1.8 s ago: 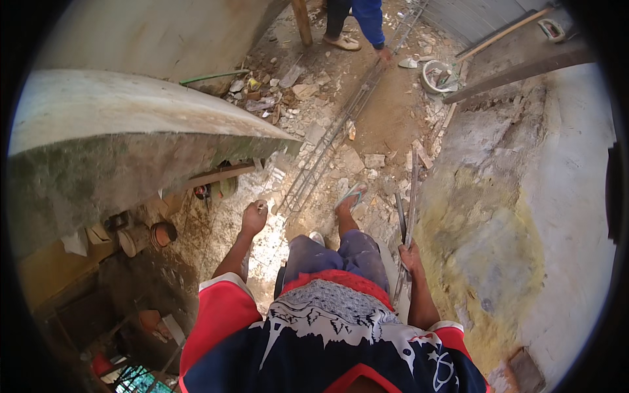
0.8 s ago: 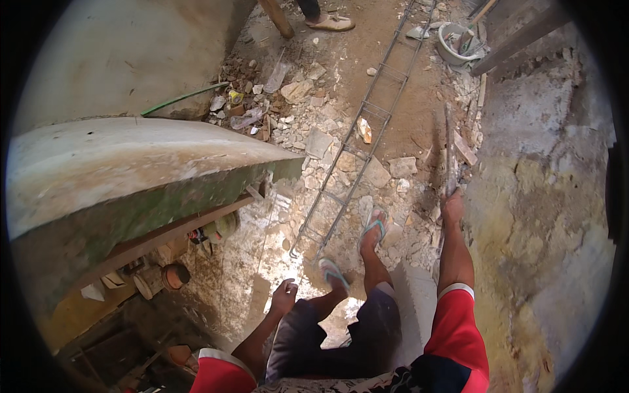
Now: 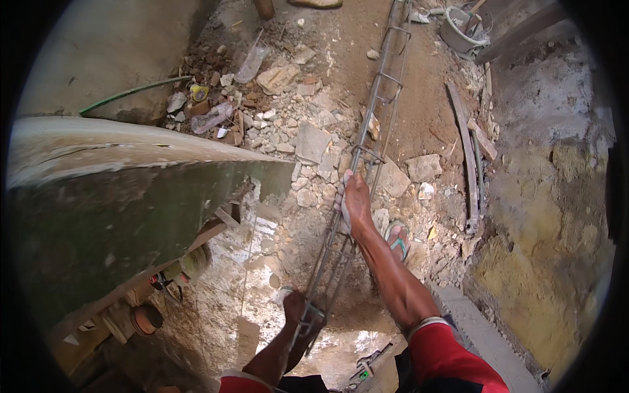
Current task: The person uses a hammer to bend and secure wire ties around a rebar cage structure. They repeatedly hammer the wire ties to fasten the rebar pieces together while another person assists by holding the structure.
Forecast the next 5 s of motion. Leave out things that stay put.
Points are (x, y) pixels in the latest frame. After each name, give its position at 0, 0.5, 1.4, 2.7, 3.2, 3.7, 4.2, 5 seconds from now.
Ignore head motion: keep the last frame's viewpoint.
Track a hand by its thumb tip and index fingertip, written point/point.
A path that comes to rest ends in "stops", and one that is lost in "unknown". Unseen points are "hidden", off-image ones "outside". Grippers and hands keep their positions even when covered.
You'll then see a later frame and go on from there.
long steel rebar cage: (376, 113) (383, 91) (378, 104) (399, 147) stops
long flat rusty bending bar: (467, 154) (467, 154) (467, 154) (364, 85) (357, 100) (371, 81) (387, 80) (426, 112)
short metal pipe with flared end: (480, 175) (480, 175) (479, 159) (485, 160) (459, 150) (472, 205) (458, 321) (392, 316)
left hand: (300, 290)/(301, 300) (346, 227)/(354, 243) (378, 198)/(376, 202) (424, 152)/(416, 160) (382, 190)/(394, 174) (363, 157)/(392, 161) (368, 127)/(401, 145) (405, 184)/(415, 191)
right hand: (350, 172)/(345, 179) (380, 85)/(374, 83) (472, 165)/(480, 161) (477, 154)/(479, 150) (452, 167)/(448, 162) (450, 206)/(447, 196) (439, 297)/(437, 271) (393, 303)/(395, 287)

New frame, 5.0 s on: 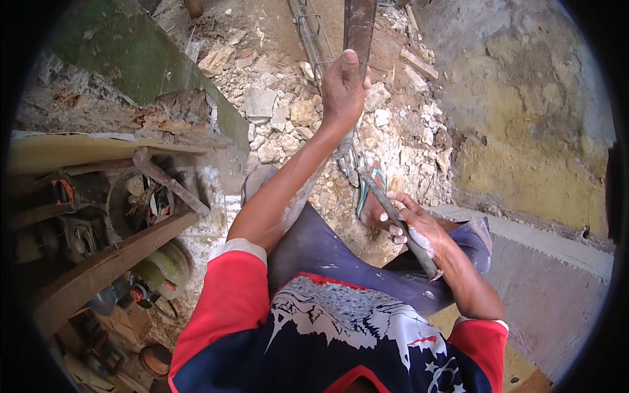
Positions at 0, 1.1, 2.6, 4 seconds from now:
long flat rusty bending bar: (357, 39) (331, 68) (306, 45) (299, 38)
short metal pipe with flared end: (398, 221) (379, 206) (351, 194) (341, 207)
left hand: (348, 53)/(364, 77) outside outside outside
right hand: (393, 212)/(388, 198) (373, 193)/(369, 201) (351, 179)/(344, 187) (333, 227)/(339, 223)

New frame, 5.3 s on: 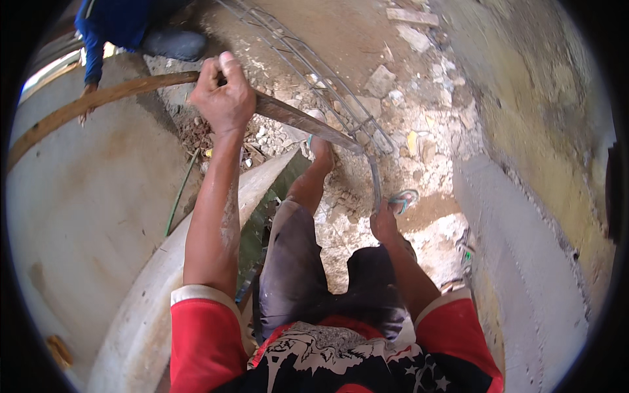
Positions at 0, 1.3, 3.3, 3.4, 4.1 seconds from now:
long flat rusty bending bar: (287, 114) (307, 143) (324, 122) (322, 125) (310, 130)
short metal pipe with flared end: (377, 195) (377, 209) (377, 204) (374, 203) (378, 194)
left hand: (227, 55)/(233, 73) (301, 95)/(306, 104) (346, 119)/(337, 106) (344, 121)/(333, 107) (378, 170)/(388, 169)
right hand: (377, 215)/(384, 197) (375, 224)/(379, 223) (382, 203)/(383, 204) (379, 199)/(379, 200) (375, 215)/(374, 207)

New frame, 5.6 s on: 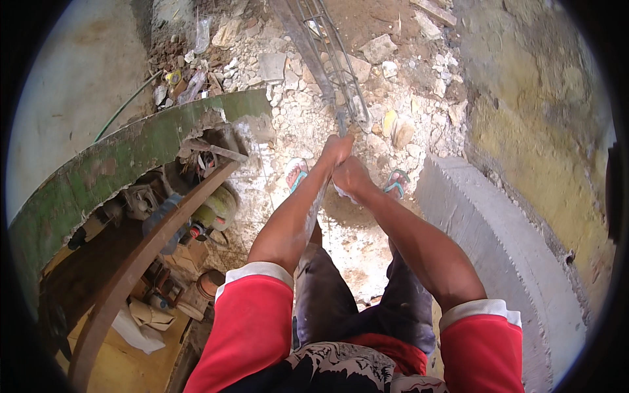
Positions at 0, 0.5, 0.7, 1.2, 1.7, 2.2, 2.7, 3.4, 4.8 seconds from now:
short metal pipe with flared end: (343, 147) (341, 145) (344, 143) (364, 126) (350, 123) (328, 122) (335, 156) (347, 135) (374, 144)
left hand: (351, 138)/(345, 148) (349, 137)/(349, 149) (352, 135)/(349, 146) (374, 114)/(379, 122) (361, 112)/(362, 116) (315, 83)/(319, 84) (334, 110)/(336, 110) (355, 105)/(361, 112) (371, 111)/(373, 117)
right hand: (334, 167)/(338, 173) (333, 164)/(338, 167) (337, 160)/(340, 167) (365, 134)/(373, 138) (339, 126)/(343, 138) (318, 104)/(328, 125) (322, 162)/(338, 159) (343, 154)/(347, 161) (363, 158)/(367, 156)

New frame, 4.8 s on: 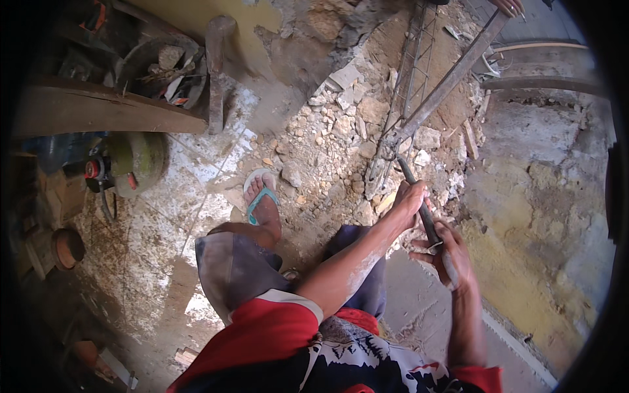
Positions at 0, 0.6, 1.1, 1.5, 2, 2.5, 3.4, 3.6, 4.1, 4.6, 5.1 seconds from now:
short metal pipe with flared end: (425, 214) (409, 201) (403, 203) (396, 204) (392, 203) (390, 204) (385, 201) (384, 201) (380, 198) (382, 193) (388, 204)
left hand: (422, 183)/(421, 189) (418, 193)/(415, 198) (415, 198)/(410, 199) (408, 200)/(402, 197) (401, 201)/(397, 199) (399, 201)/(393, 200) (390, 200)/(381, 191) (388, 199)/(379, 192) (385, 198)/(375, 189) (390, 195)/(377, 189) (397, 189)/(385, 189)
right hand: (439, 222)/(424, 222) (402, 224)/(405, 234) (396, 230)/(395, 239) (385, 229)/(387, 239) (380, 228)/(382, 237) (377, 227)/(378, 234) (370, 230)/(378, 232) (367, 231)/(375, 232) (364, 229)/(367, 229) (370, 223)/(371, 230) (377, 218)/(377, 225)

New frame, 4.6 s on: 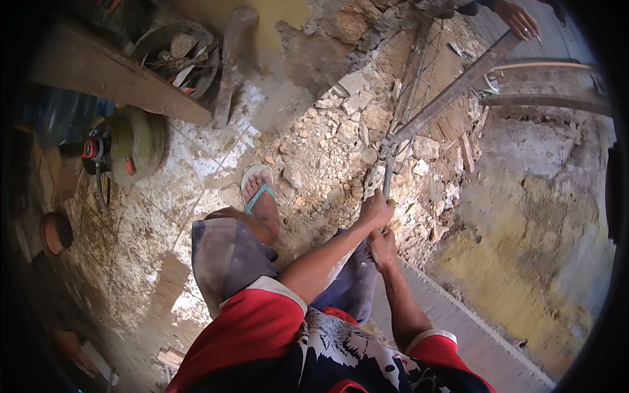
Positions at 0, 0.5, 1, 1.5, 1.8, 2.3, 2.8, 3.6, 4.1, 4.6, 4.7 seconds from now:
left hand: (392, 201)/(379, 196) (399, 196)/(386, 196) (389, 193)/(380, 195) (386, 191)/(376, 197) stops
right hand: (371, 227)/(371, 234) (379, 223)/(379, 229) (372, 219)/(371, 225) (362, 217)/(370, 213) (358, 215)/(366, 213) (361, 217)/(367, 214) (360, 217)/(367, 214) (357, 218)/(364, 217) (358, 217)/(366, 213) stops

